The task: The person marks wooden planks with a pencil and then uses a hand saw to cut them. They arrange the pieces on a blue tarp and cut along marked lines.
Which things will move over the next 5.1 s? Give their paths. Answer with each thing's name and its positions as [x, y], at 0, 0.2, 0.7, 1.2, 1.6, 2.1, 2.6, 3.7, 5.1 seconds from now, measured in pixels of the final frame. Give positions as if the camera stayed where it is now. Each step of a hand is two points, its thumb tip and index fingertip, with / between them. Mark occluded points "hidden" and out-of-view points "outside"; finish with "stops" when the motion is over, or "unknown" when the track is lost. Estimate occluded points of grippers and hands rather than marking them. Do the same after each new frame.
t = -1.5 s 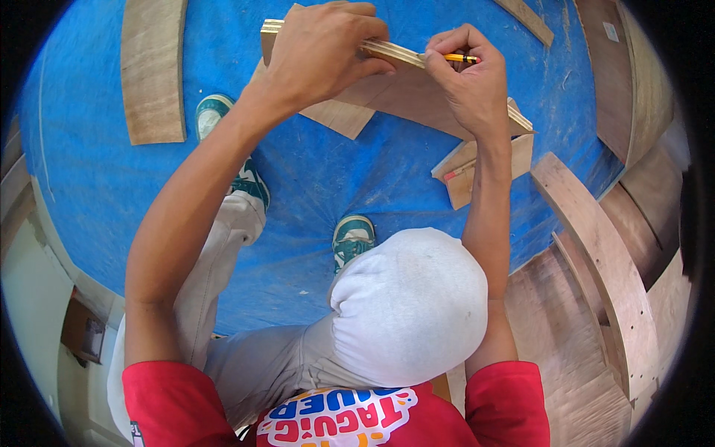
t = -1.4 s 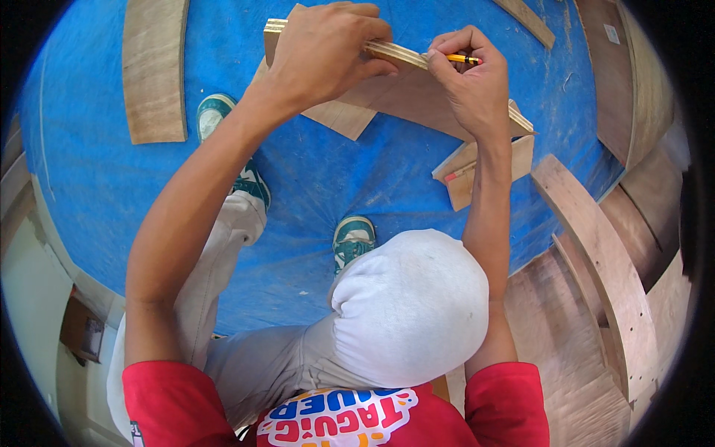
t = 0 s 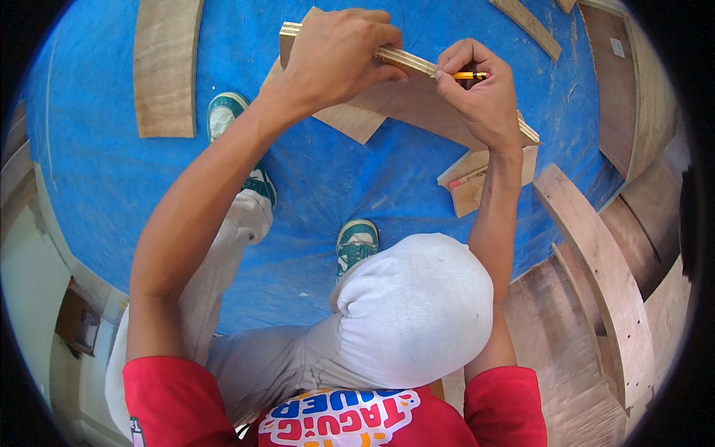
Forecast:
yellow pencil: [464, 76] [466, 70] [459, 69] [491, 76] hidden hidden hidden hidden hidden
long curved plywood board: [409, 93] [420, 89] [420, 91] [418, 95] [440, 116] [346, 119] [407, 95] [463, 39] [463, 39]
darker curved plywood board: [165, 59] [165, 59] [165, 59] [165, 59] [165, 59] [165, 59] [165, 59] [165, 59] [322, 47]
narrow pale plywood plank: [466, 165] [466, 165] [466, 165] [466, 165] [466, 165] [466, 165] [466, 165] [494, 146] [411, 75]
left hand: [400, 73]/[389, 49] [400, 78]/[391, 50] [398, 81]/[390, 51] [396, 81]/[385, 56] [385, 82]/[372, 57] [340, 53]/[302, 37] [369, 36]/[356, 17] [207, 89]/[155, 71] [277, 105]/[278, 64]
right hand: [435, 72]/[447, 72] [437, 62]/[449, 65] [431, 62]/[442, 65] [464, 66]/[471, 57] [530, 125]/[525, 113] [409, 152]/[415, 135] [442, 120]/[443, 122] [474, 130]/[505, 123] [403, 71]/[406, 51]

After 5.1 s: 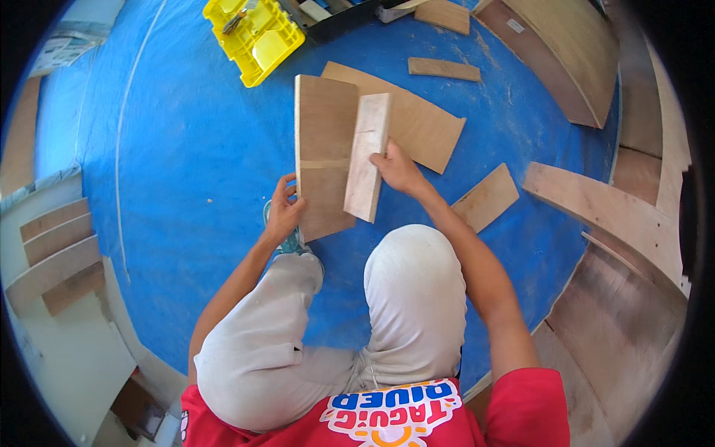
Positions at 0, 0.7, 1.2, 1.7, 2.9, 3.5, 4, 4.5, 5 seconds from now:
long curved plywood board: [407, 117] [407, 117] [407, 117] [407, 117] [361, 114] [379, 115] [376, 111] stops
darker curved plywood board: [324, 156] [321, 159] [300, 140] [279, 144] [274, 93] [291, 132] [306, 137] stops
squarish plywood panel: [342, 174] [342, 174] [342, 174] [342, 174] [342, 174] [342, 174] [342, 174] [345, 181] [344, 202]
narrow pale plywood plank: [368, 156] [347, 157] [364, 159] [431, 205] [430, 212] stops
left hand: [306, 200]/[300, 175] [318, 190]/[308, 174] [276, 190]/[269, 171] [252, 193]/[246, 176] [247, 174]/[245, 137] [287, 186]/[306, 142] [311, 199]/[314, 145] [316, 201]/[315, 146] [315, 203]/[318, 148]
right hand: [372, 154]/[372, 141] [341, 159]/[345, 143] [360, 166]/[365, 152] [430, 214]/[434, 216] [421, 121]/[424, 107] [412, 121]/[413, 115] [404, 126]/[406, 111] [365, 191]/[375, 160] [352, 229]/[343, 220]

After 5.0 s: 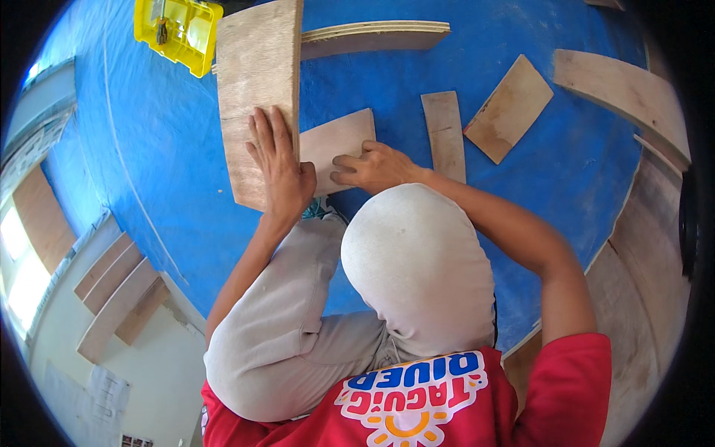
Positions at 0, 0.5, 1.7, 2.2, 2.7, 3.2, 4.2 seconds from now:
yellow pencil: hidden hidden [351, 82] [345, 88] [332, 89] hidden hidden
long curved plywood board: [341, 39] [341, 39] [341, 39] [341, 39] [341, 39] [341, 39] [325, 38]
darker curved plywood board: [259, 101] [263, 98] [262, 96] [269, 105] [268, 121] [259, 138] [257, 124]
squarish plywood panel: [332, 151] [332, 156] [337, 164] stops
narrow pale plywood plank: [445, 137] [445, 137] [352, 113] [345, 118] [316, 110] [406, 107] [394, 104]
left hand: [298, 165]/[272, 108] [307, 152]/[278, 102] [289, 119]/[230, 92] [275, 113]/[217, 102] [270, 125]/[219, 117] [255, 138]/[217, 135] [258, 130]/[208, 125]
right hand: [355, 177]/[341, 171] [353, 184]/[336, 168] [332, 115]/[341, 84] [318, 106]/[334, 83] [303, 99]/[315, 83] [390, 92]/[410, 69] [340, 42]/[338, 24]

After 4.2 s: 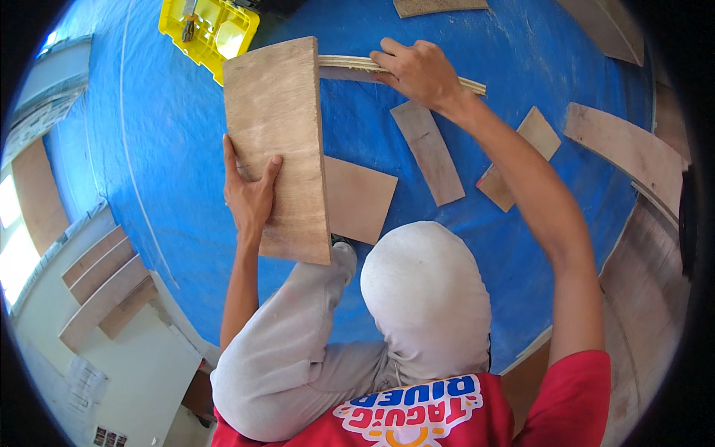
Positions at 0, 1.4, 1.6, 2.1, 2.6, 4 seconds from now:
darker curved plywood board: [279, 148] [289, 153] [289, 152] [287, 150] [288, 151] [298, 156]
squarish plywood panel: [355, 199] [355, 199] [355, 199] [355, 197] [360, 199] [365, 209]
left hand: [281, 156]/[228, 140] [292, 160]/[236, 140] [292, 158]/[238, 139] [291, 160]/[236, 140] [293, 156]/[237, 138] [297, 155]/[237, 137]
right hand: [374, 78]/[375, 59] [368, 69]/[373, 50] [374, 157]/[372, 140] [374, 218]/[355, 201] [397, 212]/[373, 192] [399, 214]/[374, 205]

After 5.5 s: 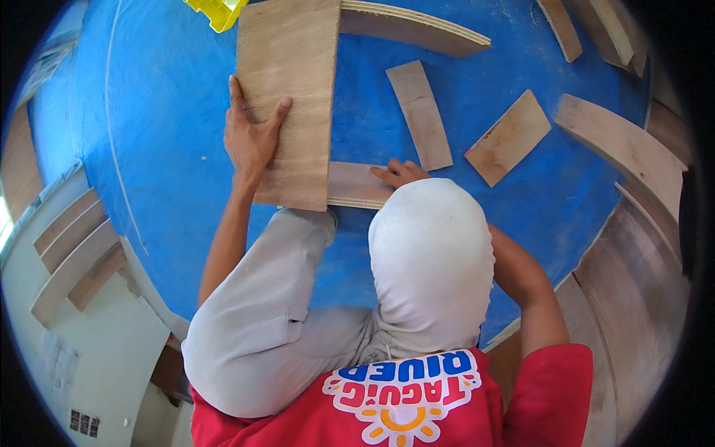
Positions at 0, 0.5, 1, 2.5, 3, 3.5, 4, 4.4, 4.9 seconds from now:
yellow pencil: hidden [430, 114] [361, 98] hidden hidden hidden hidden hidden hidden
long curved plywood board: [380, 20] [380, 20] [380, 20] [380, 20] [380, 20] [380, 20] [380, 20] [382, 22] [366, 17]
darker curved plywood board: [287, 99] [287, 94] [288, 97] [291, 97] [292, 98] [294, 98] [297, 98] [302, 95] [250, 99]
narrow pale plywood plank: [420, 115] [415, 106] [347, 84] [458, 110] [460, 110] [480, 112] [479, 124] stops
left hand: [291, 99]/[229, 80] [291, 97]/[232, 77] [291, 98]/[232, 78] [289, 103]/[236, 78] [291, 103]/[236, 77] [294, 106]/[236, 79] [297, 105]/[235, 83] [299, 103]/[247, 89] [239, 104]/[219, 107]
right hand: [389, 200]/[372, 173] [402, 133]/[434, 106] [329, 118]/[343, 92] [443, 132]/[475, 119] [447, 122]/[478, 105] [460, 117]/[499, 116] [451, 50]/[473, 20] [459, 49]/[464, 40] [461, 38]/[463, 30]

